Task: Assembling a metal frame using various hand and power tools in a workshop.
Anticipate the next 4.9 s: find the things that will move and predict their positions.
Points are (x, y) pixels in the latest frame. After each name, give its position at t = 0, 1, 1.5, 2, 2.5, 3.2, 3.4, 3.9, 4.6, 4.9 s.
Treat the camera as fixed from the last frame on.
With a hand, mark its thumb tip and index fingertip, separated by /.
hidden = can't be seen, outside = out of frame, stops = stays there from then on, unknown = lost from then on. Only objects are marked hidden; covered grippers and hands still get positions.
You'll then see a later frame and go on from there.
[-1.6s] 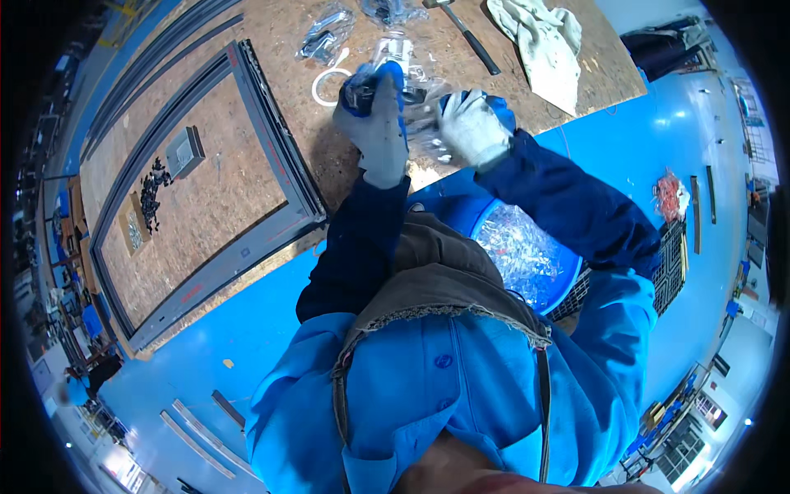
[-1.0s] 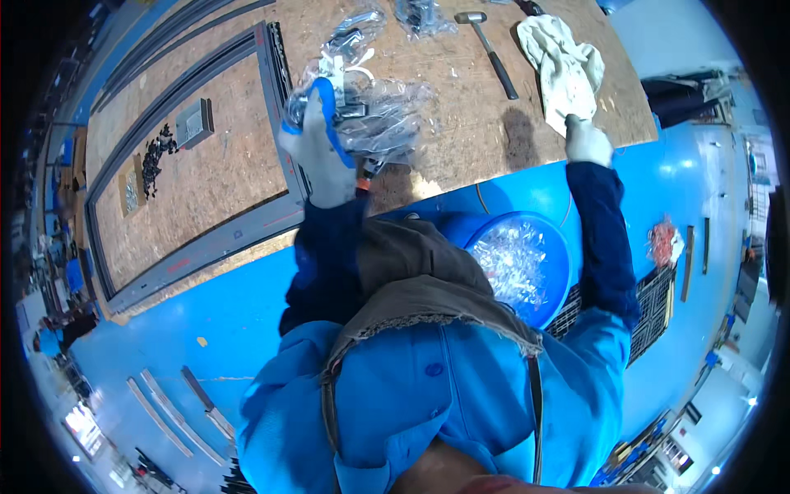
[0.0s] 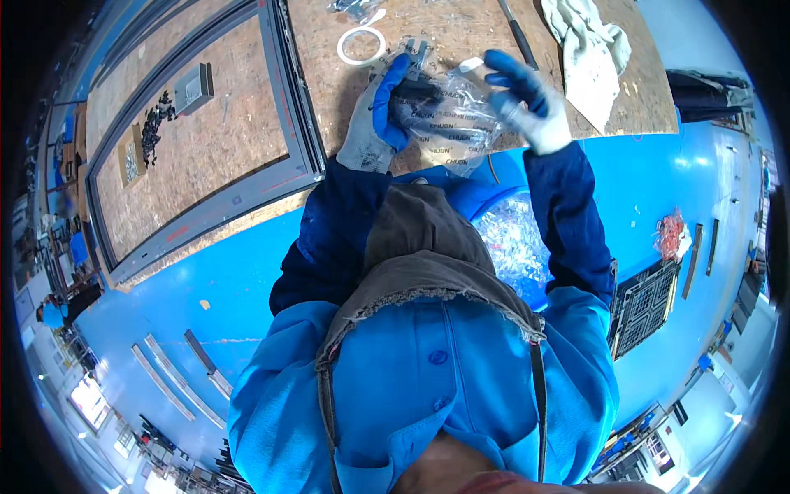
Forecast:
black window handle with grey lever and metal fork: (420, 94) (514, 144) (506, 215) (481, 262) (516, 293) (555, 320) (557, 312) (547, 315) (544, 351) (546, 341)
clear printed plastic bag: (447, 117) (541, 214) (491, 295) (468, 337) (511, 370) (555, 417) (567, 429) outside (596, 379) (542, 321)
left hand: (400, 63)/(418, 64) (510, 106)/(525, 98) (511, 196)/(548, 177) (512, 221)/(533, 210) (541, 254)/(554, 224) (597, 310)/(608, 291) (618, 319)/(630, 296) (667, 367)/(668, 338) (652, 252)/(650, 245) (570, 248)/(569, 222)
right hand: (495, 103)/(495, 62) (540, 185)/(563, 185) (503, 248)/(532, 235) (439, 310)/(475, 285) (471, 319)/(518, 316) (510, 326)/(566, 327) (518, 337)/(567, 337) (514, 340)/(553, 339) (513, 363)/(538, 370) (512, 359)/(541, 368)

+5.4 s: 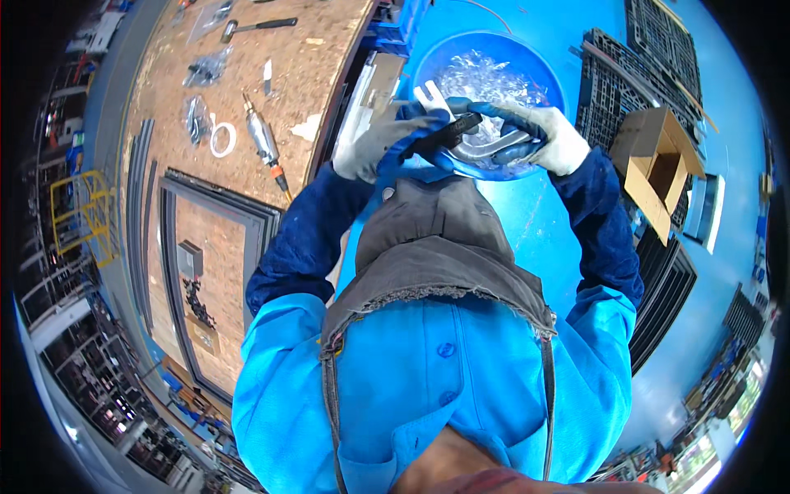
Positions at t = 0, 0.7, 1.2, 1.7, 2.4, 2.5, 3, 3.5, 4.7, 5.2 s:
black window handle with grey lever and metal fork: (452, 132) (320, 101) (308, 123) (319, 131) (346, 102) (354, 101) (374, 160) (397, 151) (401, 159) (393, 164)
left hand: (431, 127)/(448, 117) (331, 153)/(306, 129) (259, 153)/(291, 110) (331, 158)/(291, 127) (322, 151)/(319, 125) (331, 148)/(330, 124) (311, 138)/(341, 112) (364, 147)/(405, 110) (365, 134)/(415, 106) (368, 148)/(410, 118)
right hand: (512, 160)/(490, 99) (333, 120)/(337, 72) (326, 130)/(328, 82) (333, 133)/(322, 95) (338, 146)/(370, 50) (345, 133)/(369, 49) (380, 182)/(364, 104) (403, 192)/(412, 160) (398, 213)/(423, 148) (400, 211)/(418, 145)

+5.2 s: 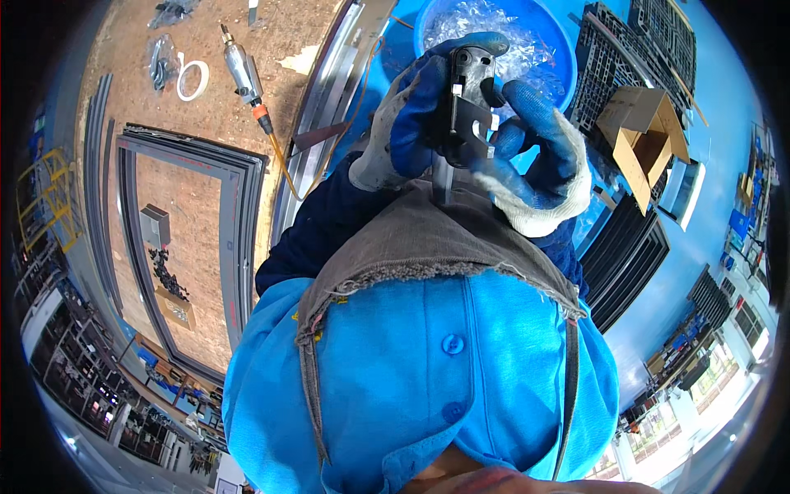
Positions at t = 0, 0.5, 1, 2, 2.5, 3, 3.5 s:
black window handle with grey lever and metal fork: (464, 106) (476, 123) (439, 113) (244, 159) (217, 147) (241, 135) (227, 141)
left hand: (434, 81)/(481, 56) (464, 106)/(470, 57) (407, 98)/(418, 64) (236, 171)/(253, 131) (226, 164)/(225, 122) (227, 121)/(251, 110) (184, 140)/(226, 105)
right hand: (467, 164)/(511, 90) (485, 109)/(487, 41) (483, 125)/(474, 100) (264, 175)/(259, 139) (230, 159)/(223, 129) (249, 154)/(240, 118) (249, 144)/(256, 133)

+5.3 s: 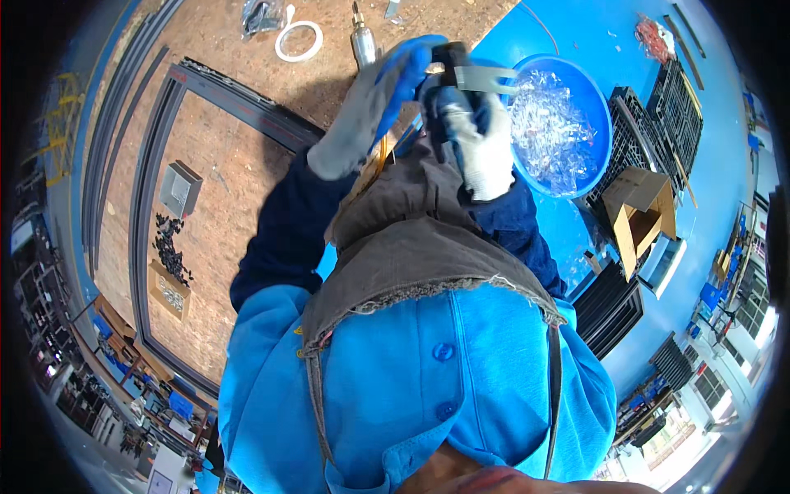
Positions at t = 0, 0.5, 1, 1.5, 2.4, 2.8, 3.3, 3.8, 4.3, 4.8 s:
black window handle with grey lever and metal fork: (452, 86) (488, 88) (494, 65) (332, 192) (221, 363) (225, 363) (229, 357) (241, 353) stops
left hand: (419, 86)/(428, 57) (459, 149)/(453, 105) (409, 93)/(395, 57) (338, 231)/(335, 195) (231, 376)/(220, 371) (230, 373)/(214, 366) (240, 373)/(225, 363) (248, 367)/(231, 362) (249, 364)/(230, 356) (255, 361)/(232, 353)
right hand: (442, 110)/(458, 80) (495, 103)/(475, 79) (505, 81)/(465, 49) (352, 215)/(332, 127) (312, 244)/(314, 237) (324, 232)/(324, 230) (334, 223)/(335, 218) (324, 229)/(330, 225) stops

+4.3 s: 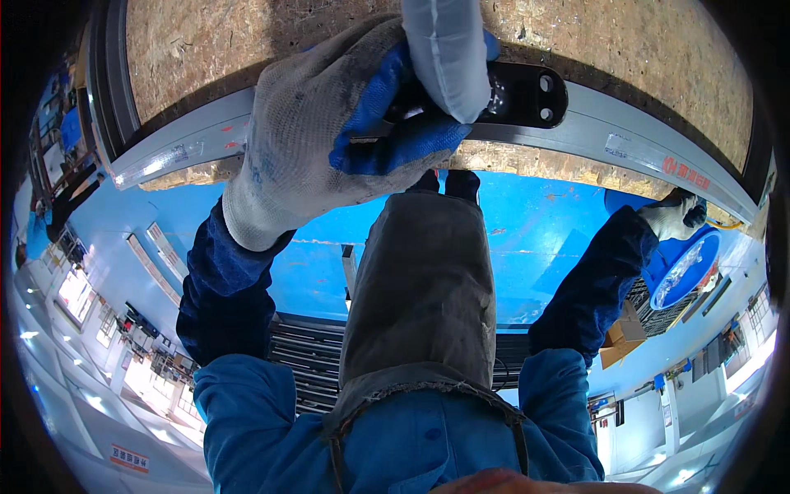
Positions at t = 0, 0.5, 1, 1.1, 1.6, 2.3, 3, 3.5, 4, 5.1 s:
black window handle with grey lever and metal fork: (467, 89) (478, 97) (477, 90) (471, 90) (492, 93) (478, 92) (478, 94) (479, 83) (481, 106) (459, 87)
left hand: (422, 146)/(429, 55) (444, 157)/(453, 61) (451, 137)/(462, 61) (451, 136)/(459, 62) (468, 147)/(462, 65) (457, 152)/(452, 71) (464, 134)/(451, 70) (458, 140)/(449, 65) (462, 149)/(451, 100) (447, 139)/(440, 75)
right hand: (695, 193)/(699, 197) (694, 193)/(699, 197) (694, 199)/(694, 196) (695, 207)/(689, 195) (697, 201)/(700, 194) (700, 210)/(698, 196) (698, 198)/(697, 195) (699, 199)/(703, 203) unknown

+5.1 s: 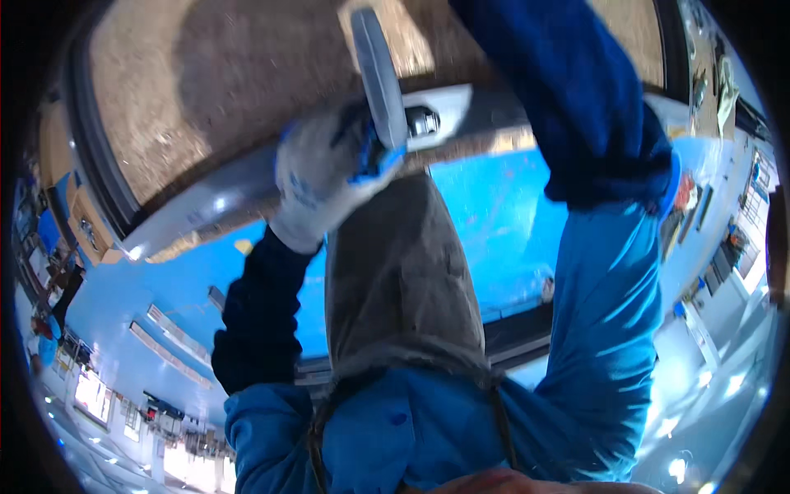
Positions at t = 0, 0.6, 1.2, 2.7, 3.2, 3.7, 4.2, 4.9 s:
black window handle with grey lever and metal fork: (391, 119) (421, 112) (397, 120) (420, 117) (423, 119) (427, 124) (427, 123) (438, 63)
left hand: (393, 156)/(377, 115) (411, 149)/(390, 115) (398, 147)/(384, 105) (410, 154)/(393, 104) (384, 150)/(374, 101) (391, 159)/(376, 104) (394, 158)/(379, 107) (393, 153)/(370, 106)

